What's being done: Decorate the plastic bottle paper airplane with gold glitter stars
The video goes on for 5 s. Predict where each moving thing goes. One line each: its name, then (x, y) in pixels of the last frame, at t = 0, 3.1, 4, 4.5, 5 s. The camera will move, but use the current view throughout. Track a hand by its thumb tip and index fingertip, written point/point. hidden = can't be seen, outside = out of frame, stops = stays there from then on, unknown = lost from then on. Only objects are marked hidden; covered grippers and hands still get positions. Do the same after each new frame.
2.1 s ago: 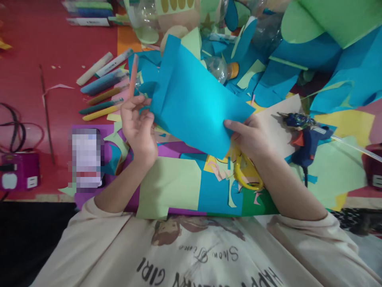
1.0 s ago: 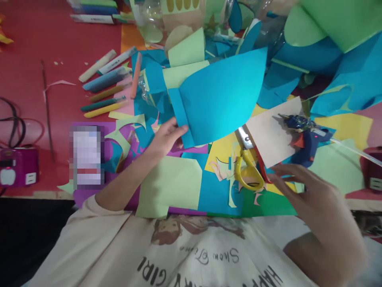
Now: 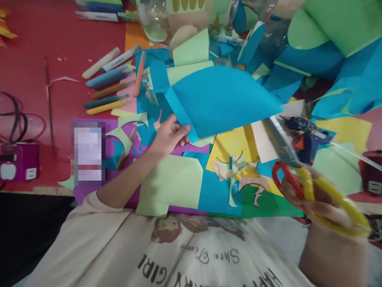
blue paper sheet: (220, 100) (209, 93) (210, 95) (215, 103) (215, 103)
red and yellow scissors: (297, 171) (241, 175) (240, 175) (237, 173) (234, 171)
left hand: (197, 127)/(189, 120) (202, 132)/(193, 124) (202, 136)/(194, 124) (204, 143)/(197, 130) (205, 144)/(198, 117)
right hand: (293, 194)/(289, 176) (239, 186)/(225, 178) (258, 198)/(226, 182) unknown

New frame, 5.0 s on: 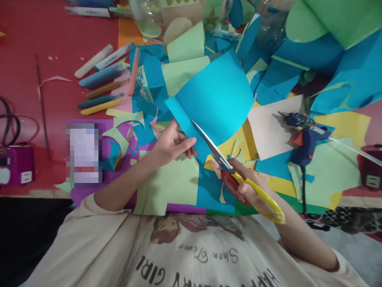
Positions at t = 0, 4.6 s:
blue paper sheet: (212, 100) (243, 132)
red and yellow scissors: (232, 170) (261, 167)
left hand: (203, 142)/(195, 115) (194, 157)/(213, 129)
right hand: (239, 188)/(215, 172) (262, 179)/(236, 163)

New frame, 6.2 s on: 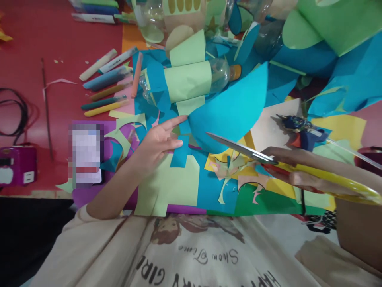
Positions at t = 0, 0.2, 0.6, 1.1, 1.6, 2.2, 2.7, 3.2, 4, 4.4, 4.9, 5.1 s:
blue paper sheet: hidden (203, 122) (179, 131) (196, 177) (193, 169) (200, 173) stops
narrow blue paper strip: hidden (154, 163) (133, 180) (155, 160) (155, 141) (209, 140) (207, 140) (203, 147) (208, 175) (204, 147) (212, 151) (212, 151)
red and yellow scissors: (278, 163) (291, 150) (270, 149) (257, 149) stops
plastic bottle airplane with paper wings: (188, 81) (188, 81) (188, 81) (188, 81) (188, 81) (188, 81) (188, 81) (187, 75) (198, 89) (202, 95) stops
right hand: (288, 171)/(259, 164) (278, 156)/(271, 151) (265, 151)/(268, 149) (254, 159)/(258, 150) (214, 183)/(207, 169) (218, 143)/(215, 136) (220, 139)/(212, 139) (215, 147)/(207, 148) (220, 168)/(214, 170) (218, 145)/(211, 146) (296, 152)/(317, 150) (287, 151)/(306, 150)

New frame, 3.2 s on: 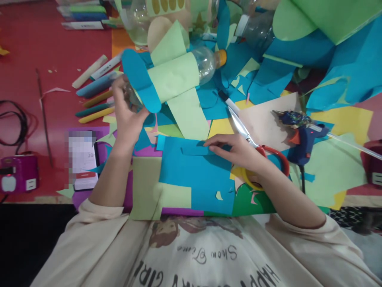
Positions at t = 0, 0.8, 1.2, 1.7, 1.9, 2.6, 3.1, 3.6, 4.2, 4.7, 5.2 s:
narrow blue paper strip: (196, 149) (201, 178) (197, 149) (205, 153) stops
plastic bottle airplane with paper wings: (174, 77) (187, 91) (192, 96) (192, 97) (193, 97) (196, 100) (199, 102) stops
dark blue hot glue gun: (306, 131) (306, 131) (306, 131) (306, 131) (305, 129) (322, 137) (231, 125) (223, 124) (226, 123) (236, 123) (251, 123)
right hand: (209, 148)/(201, 149) (213, 170)/(208, 172) (211, 147)/(205, 147) (294, 150)/(317, 146) (286, 148)/(306, 146) (281, 152)/(294, 151) (219, 137)/(220, 144) (212, 137)/(215, 145) (215, 137)/(219, 144) (222, 136)/(226, 147) (235, 136)/(238, 147)

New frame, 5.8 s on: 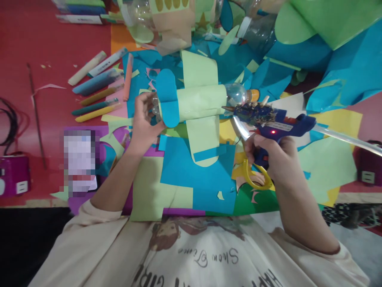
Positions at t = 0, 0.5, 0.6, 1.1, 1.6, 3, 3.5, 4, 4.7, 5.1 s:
dark blue hot glue gun: (275, 126) (258, 124) (252, 124) (254, 123) (272, 124) (292, 137) (309, 132) (327, 127) (293, 131) (293, 131)
left hand: (173, 126)/(155, 95) (173, 126)/(156, 96) (173, 125)/(156, 96) (174, 126)/(156, 96) (174, 126)/(155, 96) (168, 122)/(152, 92) (169, 122)/(153, 91) (169, 123)/(152, 92) (170, 123)/(155, 92) (164, 121)/(152, 92)
right hand: (250, 139)/(253, 150) (236, 136)/(241, 149) (231, 136)/(237, 149) (232, 136)/(238, 149) (248, 137)/(250, 148) (285, 155)/(308, 150) unknown

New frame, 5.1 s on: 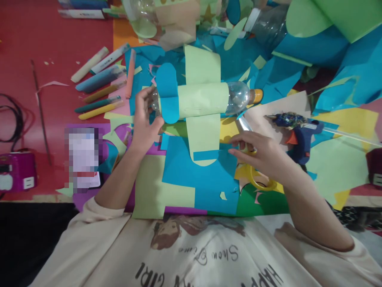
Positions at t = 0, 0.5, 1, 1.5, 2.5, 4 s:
narrow blue paper strip: (210, 155) (211, 156) (210, 157) (210, 113) (203, 105) (203, 105)
left hand: (166, 119)/(155, 90) (160, 120)/(149, 85) (172, 126)/(179, 111) (175, 124)/(182, 110) (184, 130)/(190, 111) (196, 136)/(198, 110)
right hand: (228, 148)/(227, 148) (229, 149)/(232, 156) (226, 153)/(227, 159) (234, 109)/(233, 112) (219, 99)/(219, 106) (203, 105)/(208, 70)

